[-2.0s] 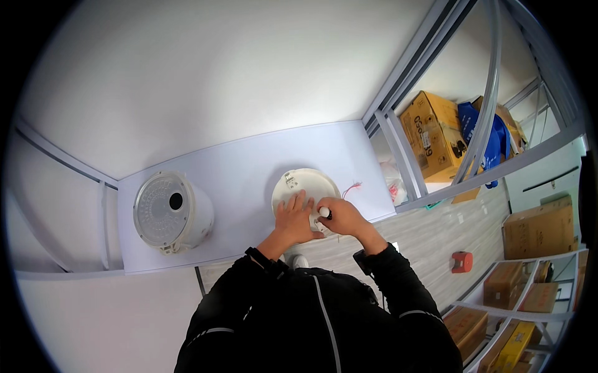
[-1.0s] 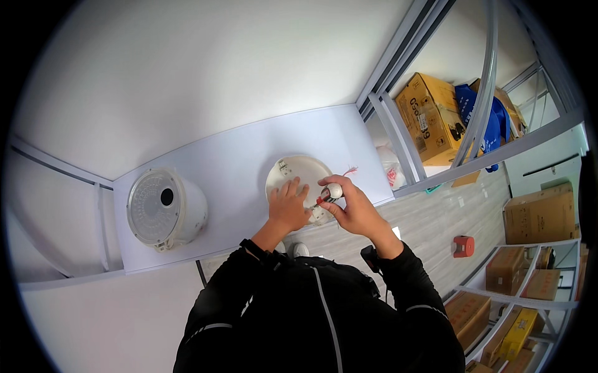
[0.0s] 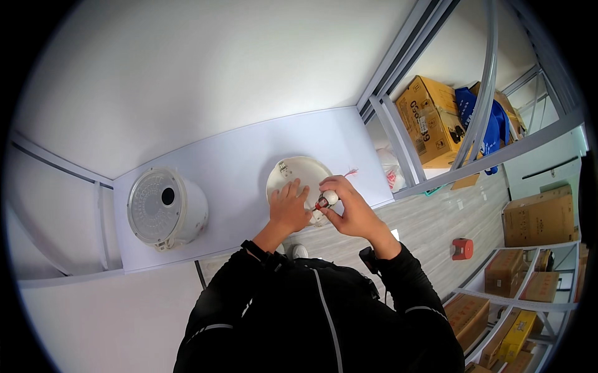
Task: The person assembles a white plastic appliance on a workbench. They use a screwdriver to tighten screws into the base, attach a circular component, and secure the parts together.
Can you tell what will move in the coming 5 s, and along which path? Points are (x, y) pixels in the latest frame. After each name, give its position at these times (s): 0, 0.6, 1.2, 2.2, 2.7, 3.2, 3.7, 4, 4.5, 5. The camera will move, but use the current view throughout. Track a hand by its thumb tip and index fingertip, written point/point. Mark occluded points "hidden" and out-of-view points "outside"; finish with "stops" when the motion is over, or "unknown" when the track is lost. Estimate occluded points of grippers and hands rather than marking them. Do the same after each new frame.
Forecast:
right hand: (322, 209)/(322, 187) (320, 207)/(324, 178) (325, 206)/(328, 186) (323, 211)/(329, 190) (328, 208)/(335, 190) (327, 209)/(336, 192) (327, 207)/(335, 188) (326, 207)/(336, 188) (321, 209)/(332, 186) (323, 206)/(329, 185)

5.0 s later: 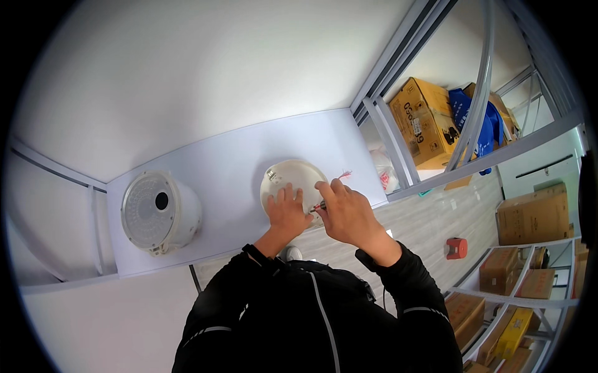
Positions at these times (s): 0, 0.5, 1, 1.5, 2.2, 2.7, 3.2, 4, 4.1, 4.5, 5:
round white plastic lid: (295, 192) (295, 192) (295, 192) (289, 197) (283, 187) (288, 195) (286, 195) stops
red and black screwdriver: (320, 206) (329, 203) (359, 164) (340, 174) (333, 188) (325, 171) stops
thin red wire: (344, 175) (344, 175) (344, 175) (344, 175) (344, 175) (346, 179) (355, 179) (323, 188) (317, 195) (289, 205) (276, 209)
left hand: (310, 214)/(299, 191) (310, 217)/(299, 190) (302, 237)/(294, 191) (284, 234)/(290, 202) (276, 223)/(281, 212) (279, 230)/(284, 222) (282, 226)/(281, 214) (284, 221)/(278, 203) (279, 217)/(270, 199) (267, 221)/(250, 197) (265, 221)/(257, 202)
right hand: (317, 209)/(324, 188) (322, 202)/(328, 187) (344, 172)/(355, 172) (324, 185)/(334, 181) (309, 194)/(319, 182) (331, 190)/(340, 181) (338, 191)/(341, 185) (318, 199)/(314, 193) (314, 202)/(308, 198) (296, 206)/(288, 206) (290, 209)/(285, 208)

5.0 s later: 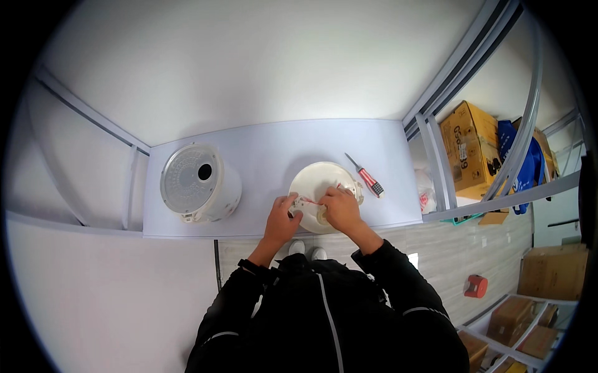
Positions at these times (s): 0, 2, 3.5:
thin red wire: (314, 202) (312, 195) (348, 164)
left hand: (300, 214)/(296, 194) (297, 198)/(297, 195) (308, 202)/(309, 196)
right hand: (327, 207)/(322, 206) (327, 204)/(321, 201) (318, 199)/(317, 197)

